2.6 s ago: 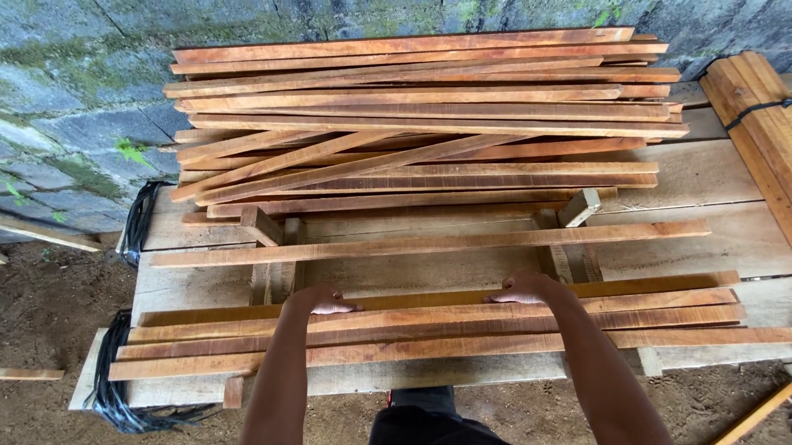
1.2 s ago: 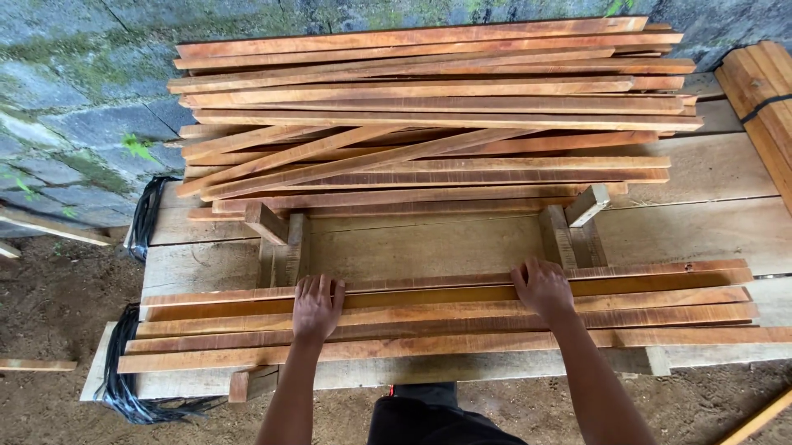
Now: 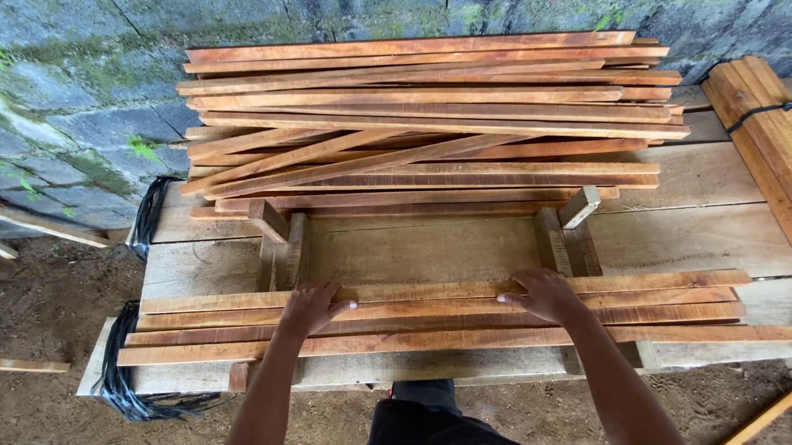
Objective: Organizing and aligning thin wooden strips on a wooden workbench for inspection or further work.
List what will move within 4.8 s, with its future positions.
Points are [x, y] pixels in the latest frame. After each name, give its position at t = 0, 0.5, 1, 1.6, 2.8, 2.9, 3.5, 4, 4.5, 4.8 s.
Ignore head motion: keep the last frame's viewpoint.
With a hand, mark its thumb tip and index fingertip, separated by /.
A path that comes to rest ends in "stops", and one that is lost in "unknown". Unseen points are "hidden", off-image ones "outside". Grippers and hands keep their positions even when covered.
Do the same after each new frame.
bunch of thin wooden strips: [443, 323] [443, 323] [443, 323] [443, 323] [447, 314] [445, 313] [429, 312] [440, 311] [441, 308] [434, 309]
left hand: [350, 302]/[336, 292] [427, 295]/[424, 287] [346, 295]/[329, 286] [346, 293]/[336, 286] [419, 306]/[411, 278] [424, 320]/[409, 292] [389, 302]/[403, 325] [391, 309]/[397, 299] [392, 311]/[400, 301] [397, 315]/[398, 305]
right hand: [503, 298]/[513, 281] [438, 290]/[441, 287] [495, 291]/[510, 277] [513, 285]/[519, 276] [421, 294]/[434, 275] [421, 299]/[438, 278] [412, 307]/[419, 277] [417, 316]/[425, 271] [417, 327]/[419, 290] [418, 330]/[419, 294]

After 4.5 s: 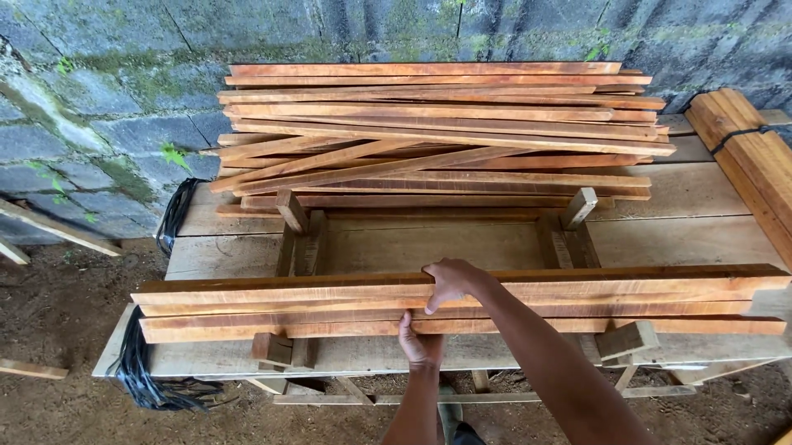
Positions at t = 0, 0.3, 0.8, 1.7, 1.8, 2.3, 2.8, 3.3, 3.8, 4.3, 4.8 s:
thin wooden strip: [455, 286] [447, 292] [454, 314] [448, 243] [455, 242] [452, 221] [450, 231] [442, 261] [448, 279] [453, 316] [465, 327]
bunch of thin wooden strips: [452, 309] [443, 311] [449, 318] [449, 242] [454, 241] [450, 225] [447, 236] [447, 228] stops
left hand: [404, 311]/[411, 303] [407, 318]/[408, 309] [406, 327]/[421, 314] [431, 222]/[414, 231] [422, 220]/[412, 233] [385, 245]/[398, 244] [365, 239]/[362, 223] [364, 267]/[361, 258] [371, 287]/[367, 267] [367, 334]/[366, 307] [397, 335]/[400, 322]
right hand: [431, 319]/[432, 288] [432, 322]/[432, 292] [432, 328]/[429, 291] [421, 250]/[423, 223] [427, 247]/[427, 222] [426, 227]/[439, 196] [505, 237]/[509, 227] [507, 263]/[511, 258] [499, 284]/[506, 276] [502, 307]/[504, 307] [460, 323]/[465, 324]

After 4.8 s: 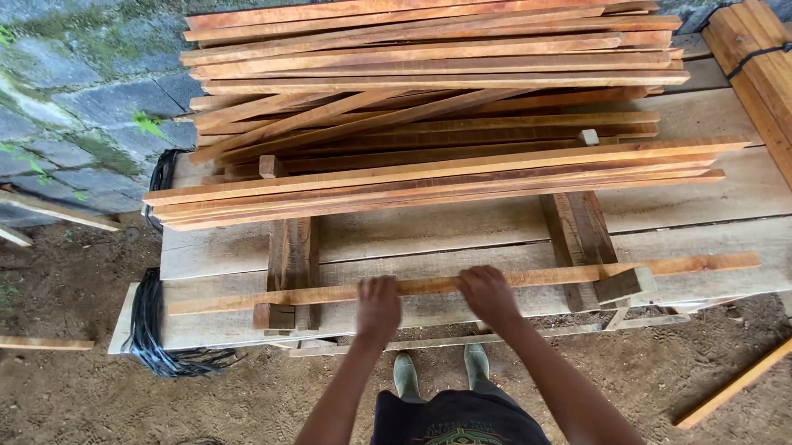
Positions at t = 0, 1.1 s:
left hand: [392, 296]/[394, 284] [347, 262]/[337, 276]
right hand: [455, 280]/[460, 281] [520, 246]/[534, 258]

